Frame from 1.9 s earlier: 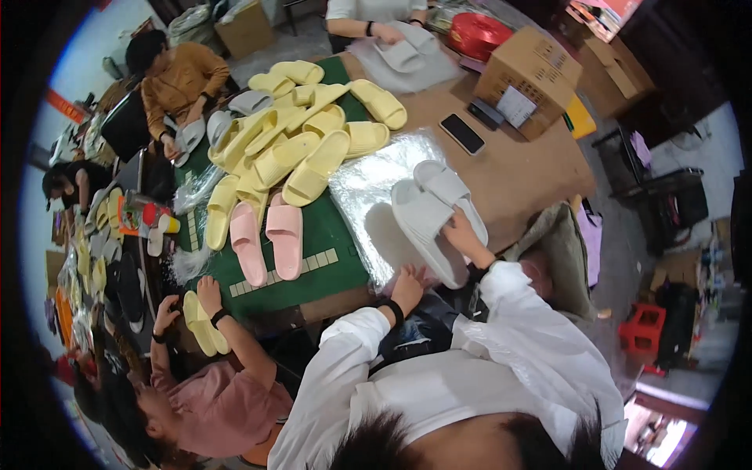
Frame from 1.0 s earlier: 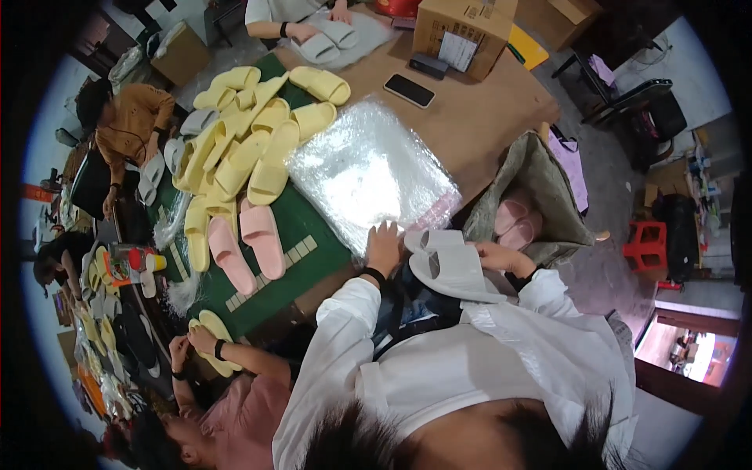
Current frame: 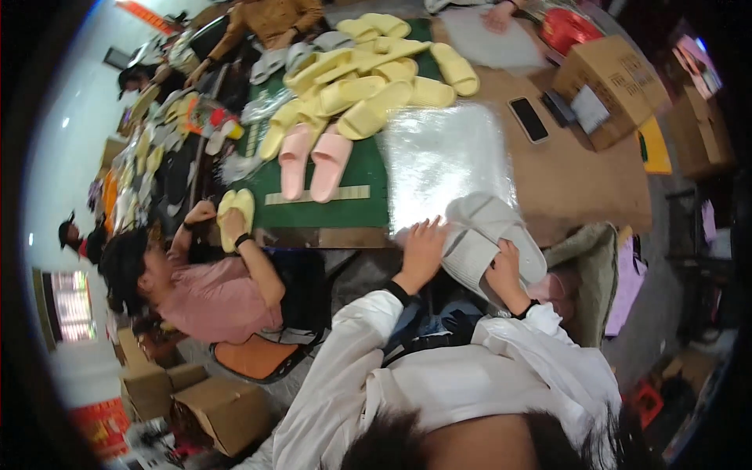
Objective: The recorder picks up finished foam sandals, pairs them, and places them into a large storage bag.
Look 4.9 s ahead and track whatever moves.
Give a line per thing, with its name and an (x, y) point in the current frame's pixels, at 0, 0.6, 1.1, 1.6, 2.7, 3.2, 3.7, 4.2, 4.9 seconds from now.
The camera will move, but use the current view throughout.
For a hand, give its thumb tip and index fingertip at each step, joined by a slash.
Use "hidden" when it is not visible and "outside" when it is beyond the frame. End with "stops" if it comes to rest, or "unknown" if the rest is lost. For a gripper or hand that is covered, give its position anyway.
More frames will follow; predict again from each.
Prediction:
pair of gray foam sandals: (489, 244) (463, 187) (439, 172) (502, 288) (523, 295) stops
clear plastic bag: (449, 176) (452, 186) (441, 176) (501, 287) (518, 299) stops
large green woven sack: (578, 276) (578, 276) (578, 276) (578, 276) (541, 295) (541, 299) (530, 307) (544, 315) (548, 336)
left hand: (440, 242)/(448, 223) (460, 256)/(478, 242) (440, 221)/(450, 215) (476, 313)/(498, 310) (487, 257)/(485, 254) (507, 242)/(509, 251) (469, 270)/(474, 276) (497, 270)/(496, 276) (493, 363)/(492, 345)
right hand: (484, 260)/(486, 250) (457, 215)/(467, 210) (441, 228)/(437, 209) (506, 295)/(515, 288) (550, 357)/(555, 365) (571, 384)/(588, 374) (581, 374)/(583, 370) (603, 371)/(611, 374) (599, 343)/(596, 339)

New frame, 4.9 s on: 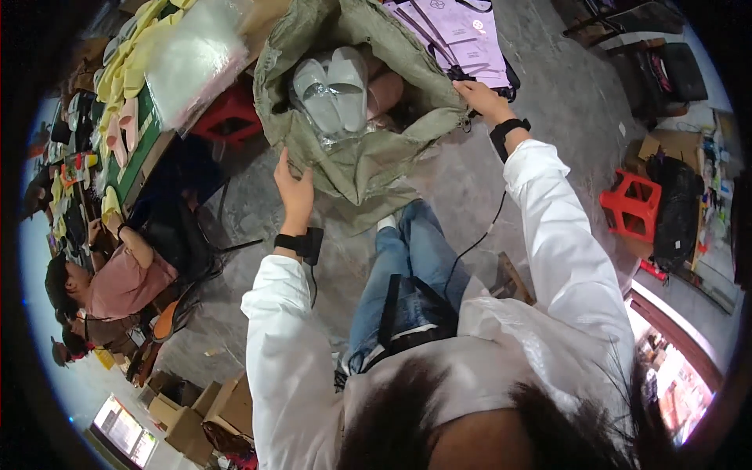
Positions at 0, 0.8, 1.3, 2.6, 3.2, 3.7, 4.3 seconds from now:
large green woven sack: (358, 106) (348, 93) (363, 100) (368, 110) (356, 163) (355, 129) (325, 93)
left hand: (307, 171)/(284, 150) (440, 145)/(443, 154) (477, 138)/(477, 132) (296, 229)/(300, 230) (287, 116)/(259, 86) (239, 22)/(255, 20) (216, 30)/(230, 32)
right hand: (452, 81)/(457, 88) (434, 107)/(435, 106) (491, 114)/(497, 110) (480, 138)/(474, 134) (481, 280)/(495, 264) (564, 162)/(562, 153) (522, 138)/(523, 132)

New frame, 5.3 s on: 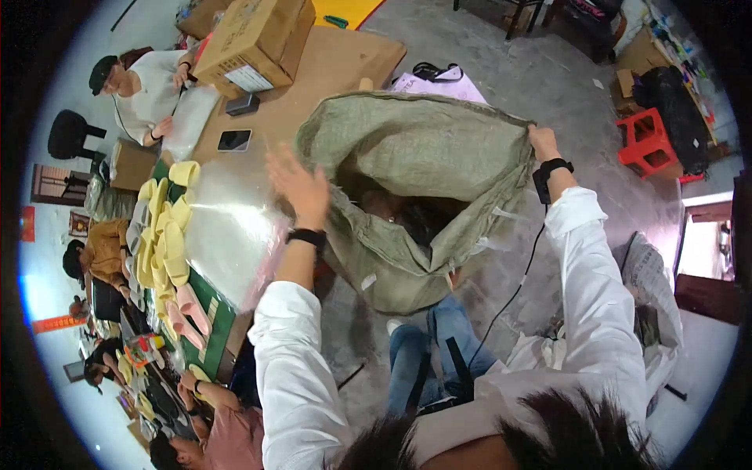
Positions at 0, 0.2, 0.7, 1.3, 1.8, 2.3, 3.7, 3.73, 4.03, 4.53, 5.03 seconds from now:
large green woven sack: (411, 194) (402, 198) (404, 202) (417, 221) (414, 244) (417, 252) (368, 228) (370, 230) (382, 249) (390, 245) (382, 259)
left hand: (316, 171)/(291, 152) (403, 262)/(405, 222) (410, 263)/(411, 255) (388, 325)/(387, 323) (379, 319)/(382, 312) (378, 340)/(376, 332) (358, 320)/(354, 313) (359, 319)/(355, 313) (375, 326)/(372, 314) (387, 396)/(387, 386) (351, 417)/(344, 406)
right hand: (529, 124)/(533, 135) (515, 138)/(523, 147) (509, 139)/(534, 128) (462, 302)/(464, 303) (489, 288)/(490, 290) (472, 332)/(470, 319) (366, 118)/(371, 93) (369, 121)/(372, 95) (414, 146)/(409, 116) (434, 323)/(431, 281) (409, 288)/(397, 253)

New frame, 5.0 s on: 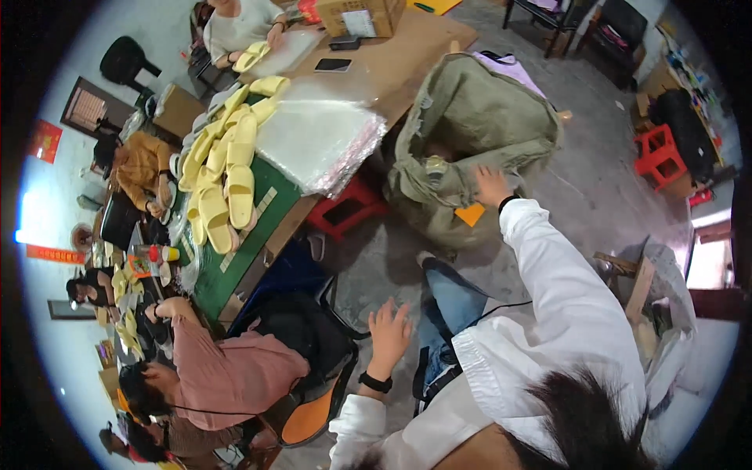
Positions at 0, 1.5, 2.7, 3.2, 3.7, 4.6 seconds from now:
large green woven sack: (472, 141) (413, 98) stops
clear plastic bag: hidden (332, 124) (334, 132) (324, 141) (332, 143) (337, 141)
left hand: (409, 320)/(406, 301) (343, 179)/(335, 166) (335, 196)/(332, 184) (322, 196)/(301, 189) (349, 201)/(344, 188) (338, 194)/(338, 187)
right hand: (476, 201)/(471, 166) (369, 94)/(375, 95) (347, 162)/(343, 159) (353, 168)/(347, 169) (361, 175)/(339, 169) (340, 184)/(337, 180)

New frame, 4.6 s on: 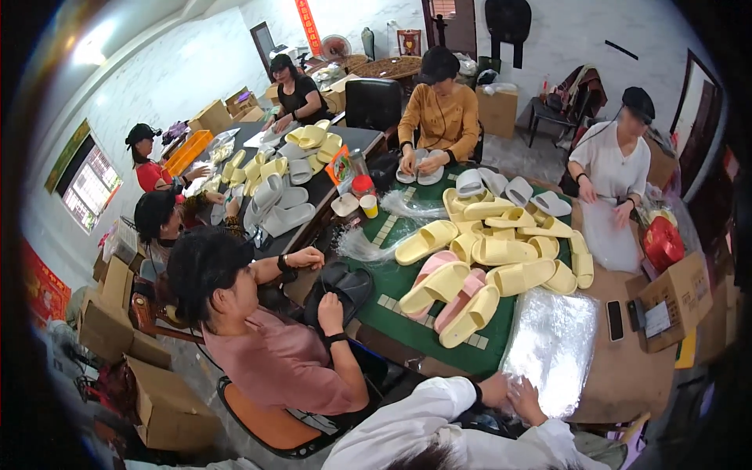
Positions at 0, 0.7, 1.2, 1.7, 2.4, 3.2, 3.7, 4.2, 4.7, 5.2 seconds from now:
pair of yellow foam sandals: (451, 302) (451, 302) (456, 294) (473, 298) (537, 327) (537, 344) (534, 344) (536, 344) (535, 345) (538, 338)
smartphone: (615, 320) (615, 320) (615, 320) (615, 320) (615, 320) (610, 309) (605, 326) (608, 348) stops
left hand: (500, 396)/(506, 390) (438, 316)/(422, 301) (460, 287)/(452, 278) (473, 331)/(481, 294) (532, 332)/(528, 326) (522, 381)/(525, 351) (527, 383)/(526, 352) (527, 382)/(527, 349) (508, 398)/(520, 385) (502, 408)/(509, 401)
right hand: (510, 394)/(513, 385) (501, 384)/(510, 360) (497, 389)/(507, 362) (495, 391)/(503, 363) (517, 374)/(516, 362) (595, 322)/(614, 310) (598, 333)/(613, 323) (599, 351)/(618, 344) (595, 342)/(605, 341) (524, 342)/(534, 336)

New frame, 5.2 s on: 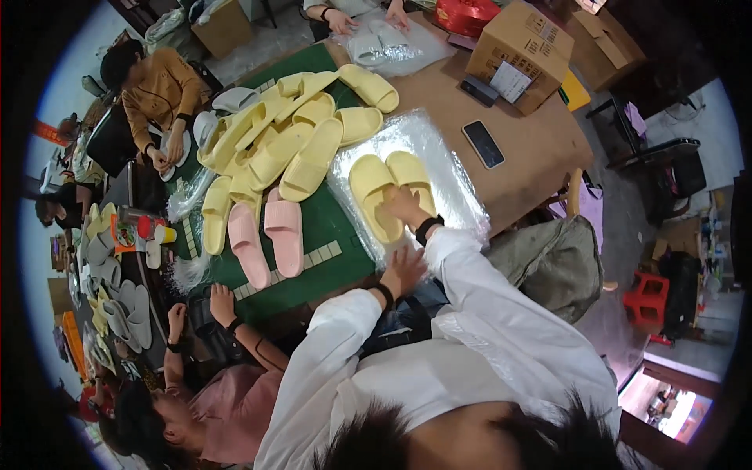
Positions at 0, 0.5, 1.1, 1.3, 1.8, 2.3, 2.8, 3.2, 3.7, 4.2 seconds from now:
large green woven sack: (546, 264) (546, 264) (546, 264) (546, 264) (546, 264) (546, 264) (546, 264) (529, 281) (548, 275) (550, 270)
pair of yellow foam sandals: (392, 192) (475, 268) (458, 251) (448, 239) (399, 207) (409, 194) (540, 217) (577, 291) (529, 285) hidden
clear plastic bag: (409, 186) (407, 195) (406, 194) (416, 201) (405, 205) (411, 204) (540, 213) (583, 294) (528, 288) hidden
left hand: (421, 275)/(423, 263) (408, 251)/(411, 245) (426, 242)/(431, 226) (440, 258)/(451, 240) (436, 246)/(442, 229) (403, 238)/(398, 224) (417, 263)/(417, 252) (475, 311)/(489, 324) (500, 294)/(504, 292) (477, 272)/(498, 261)
right hand: (382, 207)/(388, 192) (497, 276)/(489, 269) (455, 267)/(455, 250) (444, 252)/(445, 237) (437, 267)/(426, 236) (440, 220)/(436, 222) (586, 223)/(573, 222) (613, 318)/(602, 314) (538, 295)/(538, 300) (495, 284)/(500, 273)

